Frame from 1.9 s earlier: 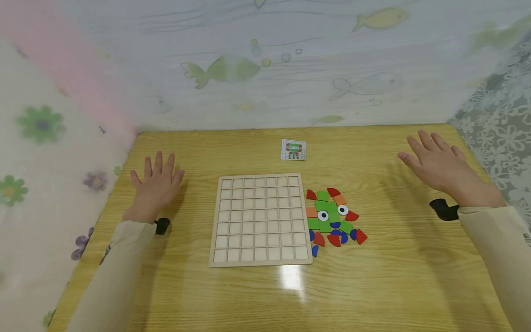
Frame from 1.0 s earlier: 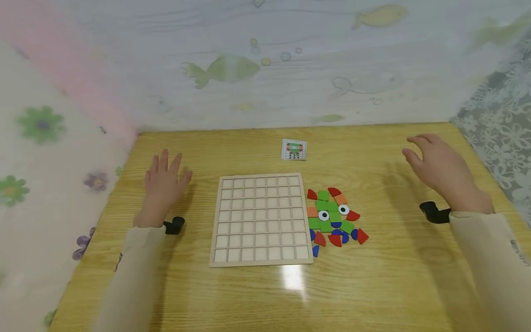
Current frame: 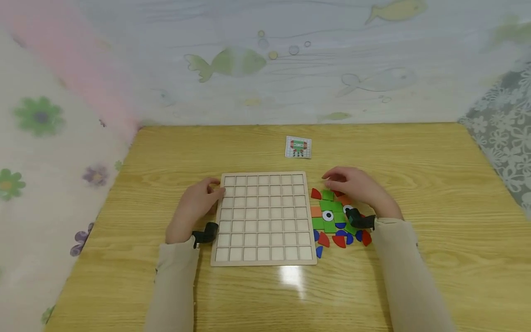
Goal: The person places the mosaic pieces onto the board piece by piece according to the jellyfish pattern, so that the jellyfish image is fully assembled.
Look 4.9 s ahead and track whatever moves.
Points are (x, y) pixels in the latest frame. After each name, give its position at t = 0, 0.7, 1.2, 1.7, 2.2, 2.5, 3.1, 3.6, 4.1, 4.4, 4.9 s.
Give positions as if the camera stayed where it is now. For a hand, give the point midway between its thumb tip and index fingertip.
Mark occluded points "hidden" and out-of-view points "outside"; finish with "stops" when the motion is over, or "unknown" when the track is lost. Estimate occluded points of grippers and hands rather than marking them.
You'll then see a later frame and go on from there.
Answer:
red quarter-circle mosaic piece: (315, 194) (313, 192) (313, 188) (312, 187) (303, 181) (295, 176) (261, 180) (242, 186) (240, 192) stops
right hand: (322, 182) (308, 193) (307, 189) (308, 186) (301, 180) (293, 175) (261, 177) (241, 183) (239, 188) stops

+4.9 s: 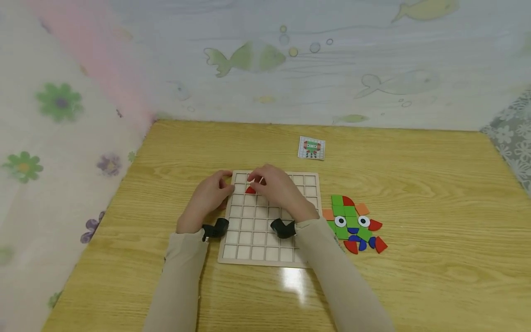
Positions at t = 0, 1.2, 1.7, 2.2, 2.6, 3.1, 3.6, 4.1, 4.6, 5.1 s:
green square mosaic piece: (337, 200) (337, 200) (337, 200) (337, 199) (338, 198) (336, 194) (327, 187) (312, 186) (305, 183) (289, 184)
right hand: (248, 184) (309, 185) (328, 187) (331, 197) (331, 198) (331, 190) (324, 183) (309, 181) (301, 178) (287, 180)

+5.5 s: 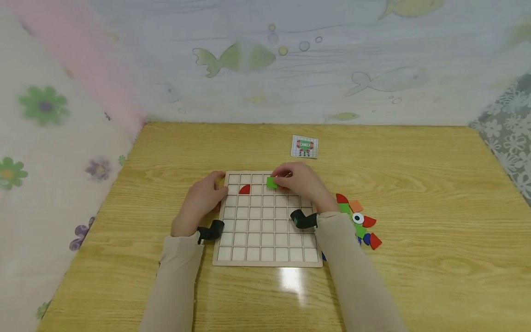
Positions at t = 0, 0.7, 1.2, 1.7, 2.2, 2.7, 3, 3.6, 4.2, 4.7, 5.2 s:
green square mosaic piece: (272, 183) (258, 187) stops
right hand: (270, 180) (256, 184) (257, 186) (254, 182) (258, 180) (277, 184) (293, 188) (319, 192) (326, 204) (325, 205) (325, 199)

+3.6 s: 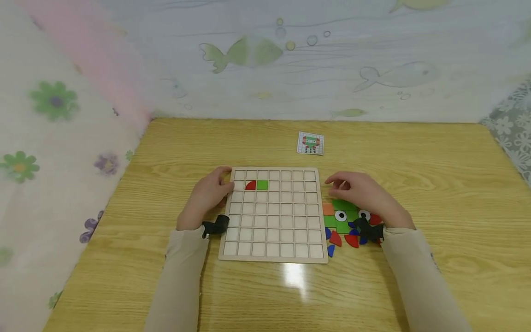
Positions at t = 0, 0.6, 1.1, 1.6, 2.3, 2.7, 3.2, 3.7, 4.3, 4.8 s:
green square mosaic piece: (338, 205) (338, 204) (338, 202) (338, 199) (327, 195) (323, 193) (322, 186) (307, 181) (291, 182) (281, 183)
right hand: (325, 189) (332, 201) (331, 202) (331, 196) (321, 190) (319, 188) (317, 182) (303, 177) (287, 178) (279, 180)

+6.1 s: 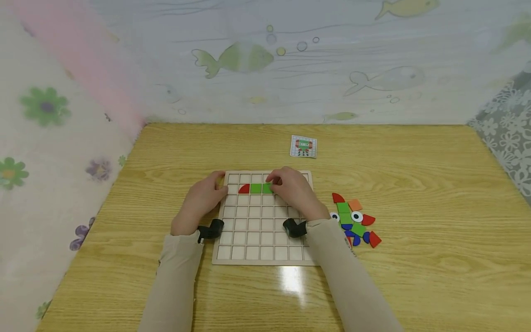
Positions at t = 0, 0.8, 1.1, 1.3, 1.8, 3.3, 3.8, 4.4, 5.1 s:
green square mosaic piece: (344, 207) (344, 207) hidden hidden hidden (342, 206) (342, 202) (341, 203) (331, 190)
right hand: (267, 185) (273, 182) (283, 184) (288, 187) (307, 190) (338, 203) (339, 202) (338, 201) (327, 190)

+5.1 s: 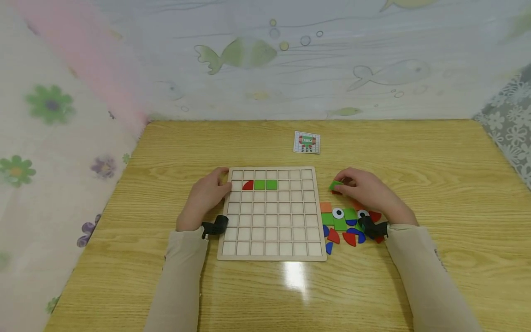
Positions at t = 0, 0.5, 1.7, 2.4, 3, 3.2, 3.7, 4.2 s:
green square mosaic piece: (336, 186) (337, 185) (310, 189) (294, 188) (287, 185) stops
right hand: (331, 186) (332, 186) (305, 187) (290, 186) (283, 183) stops

